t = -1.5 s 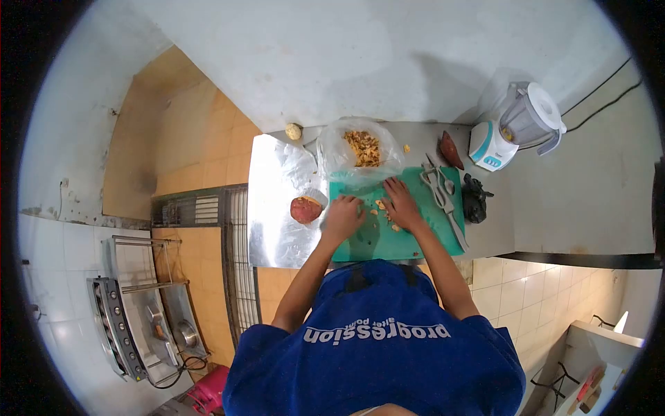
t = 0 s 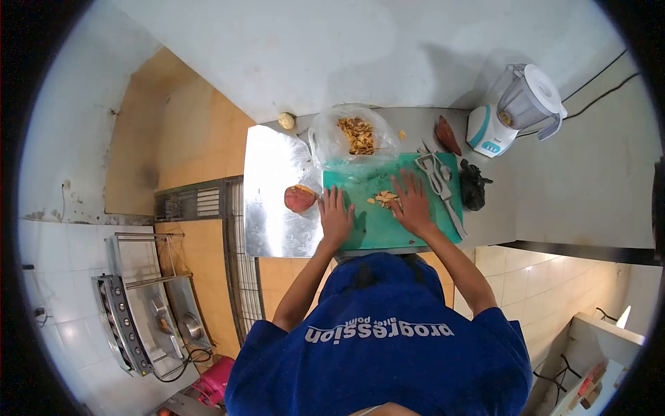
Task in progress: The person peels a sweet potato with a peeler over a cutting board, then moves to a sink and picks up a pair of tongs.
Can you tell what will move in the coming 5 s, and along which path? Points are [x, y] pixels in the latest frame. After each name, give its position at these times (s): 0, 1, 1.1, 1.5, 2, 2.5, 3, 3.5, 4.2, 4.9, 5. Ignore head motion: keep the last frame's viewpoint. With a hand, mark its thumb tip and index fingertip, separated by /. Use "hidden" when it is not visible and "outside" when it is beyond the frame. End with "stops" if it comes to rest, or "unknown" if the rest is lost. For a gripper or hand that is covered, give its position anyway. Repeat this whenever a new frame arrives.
white Y-shaped peeler: [432, 173] [432, 173] [430, 166] [437, 155] [437, 150] [445, 161] stops
small pile of sweet potato peels: [384, 199] [382, 197] [383, 200] [384, 201] [384, 201] [382, 196] [383, 195] [385, 194] [377, 186] [366, 193] [363, 194]
left hand: [352, 202]/[339, 186] [379, 194]/[376, 179] [383, 190]/[383, 181] [410, 147]/[414, 140] [402, 138]/[402, 138] [386, 199]/[381, 183] [405, 200]/[384, 176] [373, 207]/[358, 188] [374, 208]/[374, 185] [365, 193]/[362, 175] [358, 194]/[358, 180]
right hand: [392, 199]/[393, 175] [416, 191]/[423, 168] [428, 182]/[436, 161] [439, 163]/[444, 151] [429, 136]/[427, 135] [424, 143]/[425, 144] [423, 140]/[423, 137] [396, 193]/[394, 176] [376, 184]/[391, 162] [366, 225]/[373, 198] [362, 222]/[360, 196]

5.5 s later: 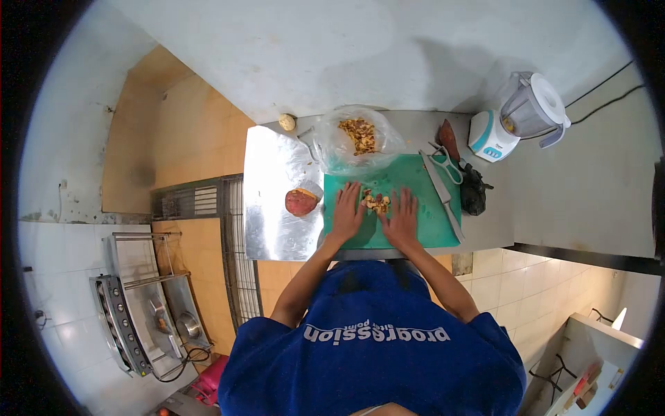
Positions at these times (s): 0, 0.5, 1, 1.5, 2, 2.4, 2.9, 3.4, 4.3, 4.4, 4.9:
small pile of sweet potato peels: [375, 202] [374, 206] [372, 211] [377, 210] [378, 211] [376, 210] [374, 195] [363, 132] hidden hidden hidden
left hand: [364, 201]/[359, 182] [368, 204]/[362, 184] [365, 216]/[366, 197] [373, 215]/[372, 198] [372, 214]/[371, 204] [374, 211]/[375, 208] [371, 197]/[371, 195] [350, 130]/[351, 127] [374, 220]/[375, 207] [376, 219]/[376, 208] [373, 205]/[373, 199]
right hand: [380, 211]/[394, 188] [400, 195]/[410, 177] [372, 219]/[369, 195] [382, 218]/[379, 200] [383, 217]/[380, 202] [381, 207]/[380, 206] [379, 194]/[378, 190] [369, 125]/[368, 118] [383, 221]/[380, 205] [383, 220]/[381, 207] [383, 204]/[382, 200]

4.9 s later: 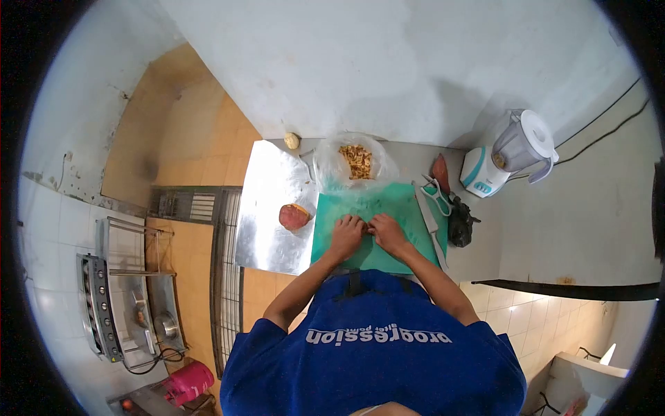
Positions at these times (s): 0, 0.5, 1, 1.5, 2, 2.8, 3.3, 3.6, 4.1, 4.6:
left hand: [362, 228]/[362, 222] [352, 167]/[351, 159] [364, 230]/[360, 226] [364, 229]/[359, 225] [364, 233]/[366, 226] [363, 232]/[366, 224] [366, 229]/[363, 222] [366, 228]/[362, 223] [367, 151]/[368, 144] [365, 210]/[365, 189]
right hand: [372, 228]/[371, 224] [378, 155]/[374, 145] [416, 200]/[417, 196] [416, 193]/[416, 191] [413, 214]/[417, 197] [413, 207]/[416, 195] [397, 212]/[399, 209] [395, 212]/[399, 210] [385, 154]/[384, 145] [361, 191]/[349, 191]

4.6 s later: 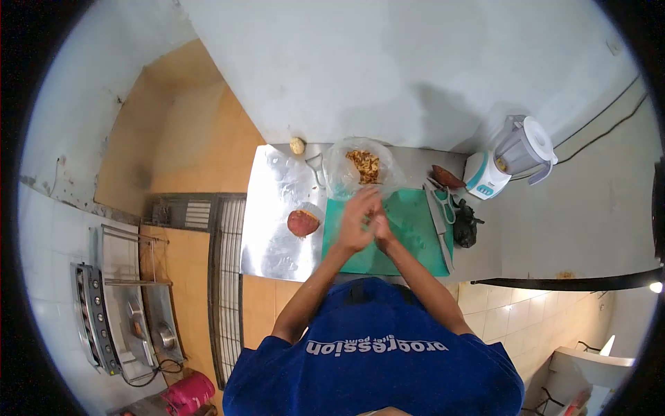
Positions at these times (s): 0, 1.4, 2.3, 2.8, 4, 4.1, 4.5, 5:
large cut sweet potato: [303, 223] [303, 223] [303, 223] [303, 223] [303, 223] [304, 223] [308, 223] [319, 233]
clear plastic bag of peels: [363, 167] [365, 180] [364, 187] [370, 172] [364, 181] stops
left hand: [381, 214]/[381, 194] [346, 180]/[353, 167] [342, 155]/[340, 154] [365, 140]/[366, 140] [331, 193]/[332, 178] [321, 212]/[318, 190] [313, 231]/[309, 207] [316, 227]/[316, 217]
right hand: [373, 195]/[359, 196] [378, 180]/[377, 167] [369, 148]/[370, 148] [386, 150]/[383, 145] [382, 172]/[383, 167] [389, 187]/[390, 185] [392, 220]/[393, 217] [330, 223]/[328, 218]

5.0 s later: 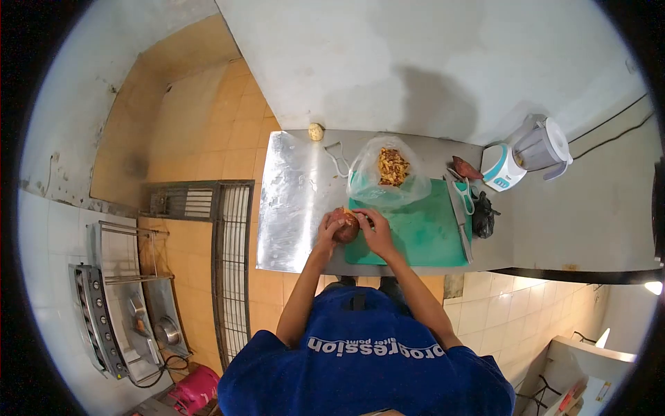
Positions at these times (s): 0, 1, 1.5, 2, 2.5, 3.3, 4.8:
large cut sweet potato: [344, 225] [310, 218] [353, 223] [394, 228] [412, 227] [401, 222] [401, 226]
left hand: [341, 218]/[339, 208] [301, 204]/[308, 201] [344, 202]/[359, 204] [394, 225]/[389, 210] [405, 217]/[408, 209] [397, 219]/[400, 212] [397, 211]/[399, 207]
right hand: [358, 215]/[355, 209] [338, 175]/[338, 171] [402, 182]/[403, 178] [453, 221]/[462, 210] [457, 232]/[466, 220] [450, 233]/[461, 217] [453, 221]/[460, 206]

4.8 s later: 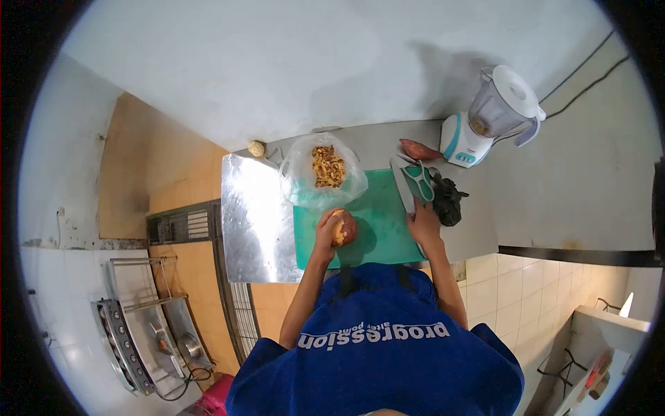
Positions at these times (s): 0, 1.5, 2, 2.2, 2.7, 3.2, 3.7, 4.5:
white Y-shaped peeler: [420, 180] [368, 224] [362, 227] [359, 228] [364, 227] [358, 224] [358, 225] [363, 228]
right hand: [409, 211]/[417, 194] [360, 235]/[361, 207] [353, 238]/[356, 211] [351, 239]/[353, 211] [355, 235]/[357, 208] [353, 236]/[357, 209] [351, 237]/[355, 210] [357, 239]/[360, 214]

